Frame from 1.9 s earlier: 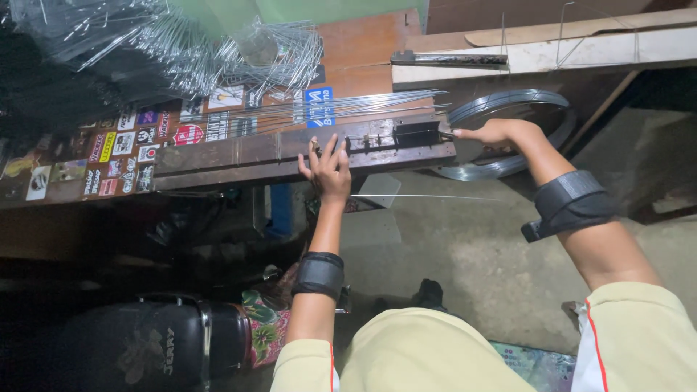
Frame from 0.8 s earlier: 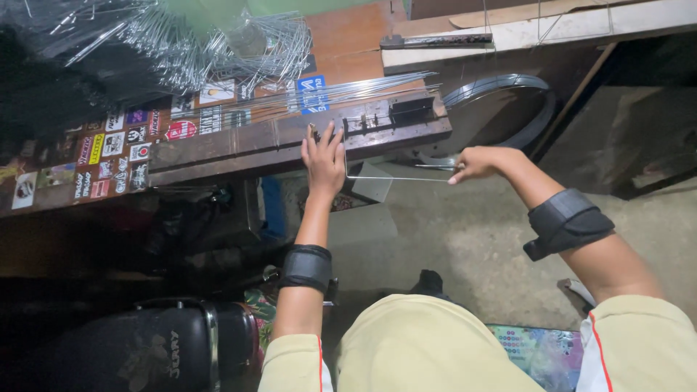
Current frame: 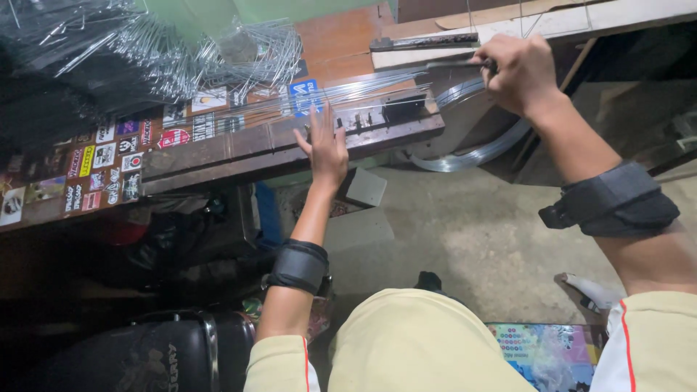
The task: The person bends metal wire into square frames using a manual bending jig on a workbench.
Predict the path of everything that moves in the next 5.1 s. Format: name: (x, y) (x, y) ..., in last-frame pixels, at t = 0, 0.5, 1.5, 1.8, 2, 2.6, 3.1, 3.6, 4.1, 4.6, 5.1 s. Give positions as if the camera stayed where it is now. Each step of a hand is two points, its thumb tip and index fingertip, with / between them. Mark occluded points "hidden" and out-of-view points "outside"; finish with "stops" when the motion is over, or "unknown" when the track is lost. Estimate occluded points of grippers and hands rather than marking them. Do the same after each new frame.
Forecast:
bent silver wire frame: (387, 96) (394, 156) (392, 164) (391, 168) (390, 172) (390, 172) (392, 163) (388, 169) stops
dark metal bending rod tool: (470, 63) (459, 72) (444, 80) (441, 86) (436, 91) (438, 88) (434, 88) (451, 77) (454, 81) (441, 80) (424, 73)
left hand: (343, 132)/(330, 104) (355, 160)/(342, 126) (354, 174)/(344, 138) (351, 178)/(337, 139) (351, 182)/(338, 143) (343, 169)/(331, 120) (347, 168)/(334, 120) (340, 171)/(331, 121) stops
right hand: (486, 62)/(484, 66) (465, 76)/(472, 79) (439, 88)/(452, 86) (442, 94)/(447, 90) (438, 99)/(447, 94) (436, 99)/(445, 90) (434, 98)/(438, 90) (448, 81)/(463, 77) (454, 89)/(474, 70) (442, 89)/(461, 65) (429, 79)/(435, 55)

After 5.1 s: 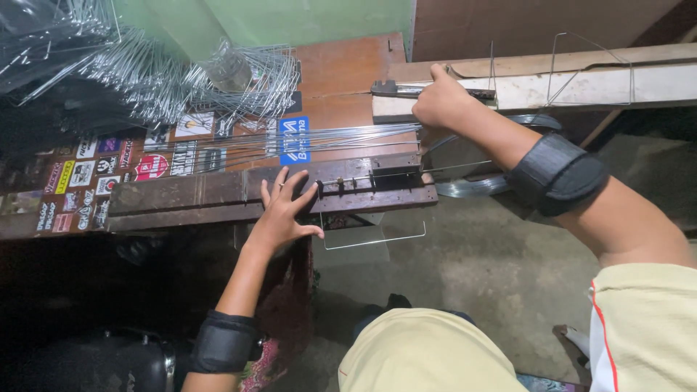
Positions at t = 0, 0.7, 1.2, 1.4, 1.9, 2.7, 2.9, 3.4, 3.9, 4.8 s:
dark metal bending rod tool: (427, 136) (432, 145) (437, 149) (438, 149) (448, 158) (453, 177) (451, 177) (456, 177) (426, 196) (434, 164)
left hand: (323, 239)/(318, 187) (323, 238)/(318, 186) (322, 239)/(320, 188) (321, 239)/(321, 187) (321, 236)/(319, 187) (322, 232)/(320, 186) (322, 232)/(319, 186) (319, 233)/(319, 187) (320, 237)/(318, 187) (319, 232)/(305, 159)
right hand: (431, 144)/(441, 119) (432, 155)/(448, 126) (436, 157)/(463, 132) (438, 158)/(472, 144) (440, 161)/(461, 159) (444, 175)/(472, 185) (442, 176)/(472, 187) (443, 177)/(476, 183) (428, 215)/(431, 210) (420, 190)/(412, 184)

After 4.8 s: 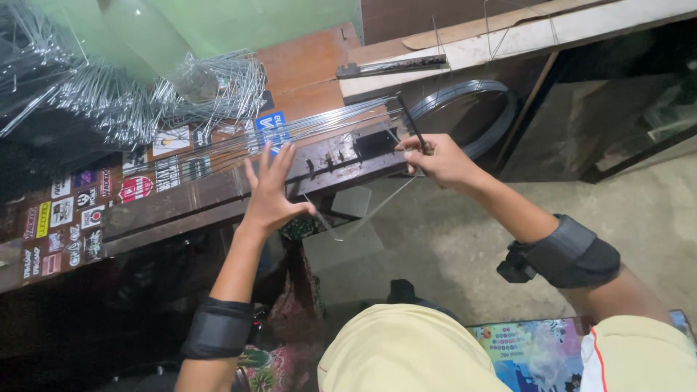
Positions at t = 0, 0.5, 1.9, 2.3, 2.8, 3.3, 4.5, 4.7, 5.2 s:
bent silver wire frame: (376, 210) (370, 162) (404, 234) (394, 225) (403, 236) (404, 237) (410, 236) stops
dark metal bending rod tool: (414, 127) (390, 148) (416, 116) (420, 115) (411, 116) (418, 118) (425, 130) (439, 126) (419, 110)
left hand: (320, 215)/(292, 147) (340, 175)/(339, 144) (352, 160)/(348, 150) (354, 160)/(346, 148) (354, 167)/(345, 152) (350, 173)/(341, 159) (358, 188)/(346, 161) stops
right hand: (407, 155)/(398, 151) (401, 155)/(395, 147) (410, 130)/(415, 131) (411, 130)/(416, 134) (408, 131)/(411, 130) (412, 128)/(415, 126) (421, 137)/(429, 140) (438, 131)/(458, 118) (418, 124)/(444, 93)

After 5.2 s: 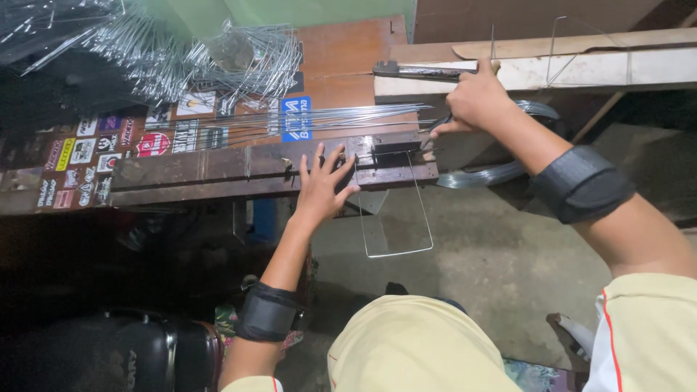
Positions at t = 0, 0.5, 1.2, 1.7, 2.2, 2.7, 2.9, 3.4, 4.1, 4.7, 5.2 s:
bent silver wire frame: (401, 253) (400, 254) (400, 253) (394, 252) (394, 251) (392, 249) (391, 249) (381, 258) (385, 257) (396, 221) (404, 218)
dark metal bending rod tool: (442, 123) (430, 120) (427, 115) (439, 132) (447, 140) (449, 156) (450, 160) (450, 166) (429, 172) (462, 130) (464, 117)
left hand: (358, 190)/(353, 159) (358, 196)/(353, 160) (358, 198)/(352, 161) (355, 192)/(353, 161) (355, 189)/(355, 158) (355, 190)/(356, 160) (355, 190)/(356, 160) (353, 193)/(355, 163) (357, 197)/(342, 191) (358, 176)/(361, 181) (360, 169)/(366, 167)
right hand: (439, 137)/(472, 111) (431, 138)/(447, 101) (426, 139)/(439, 106) (435, 143)/(464, 130) (437, 145)/(459, 142) (438, 155)/(470, 179) (438, 156)/(468, 184) (442, 165)/(477, 178) (423, 195)/(421, 197) (437, 153)/(423, 151) (436, 145)/(420, 142)

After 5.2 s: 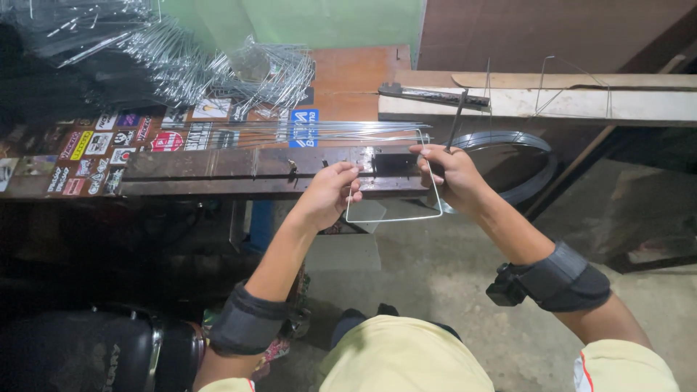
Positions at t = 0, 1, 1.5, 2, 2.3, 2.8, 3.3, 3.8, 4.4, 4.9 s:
bent silver wire frame: (394, 219) (410, 231) (411, 223) (406, 222) (405, 223) (402, 215) (403, 215) (411, 220) (413, 225) (416, 226)
dark metal bending rod tool: (453, 128) (445, 150) (444, 158) (434, 157) (434, 157) (434, 156) (433, 157) (435, 156) (430, 161) (426, 161)
left hand: (356, 170)/(362, 169) (329, 140)/(334, 153) (334, 145)/(319, 161) (331, 136)/(332, 150) (332, 136)/(340, 145) (326, 130)/(332, 140) (329, 129)/(334, 137) (331, 150)/(337, 157) (330, 155)/(337, 161) (336, 160)/(343, 165)
right hand: (426, 152)/(413, 149) (423, 160)/(413, 165) (425, 173)/(417, 181) (417, 170)/(409, 175) (417, 170)/(409, 167) (420, 172)/(410, 170) (418, 168)/(410, 167) (422, 169)/(416, 167) (418, 174)/(411, 173) (416, 174)/(411, 175)

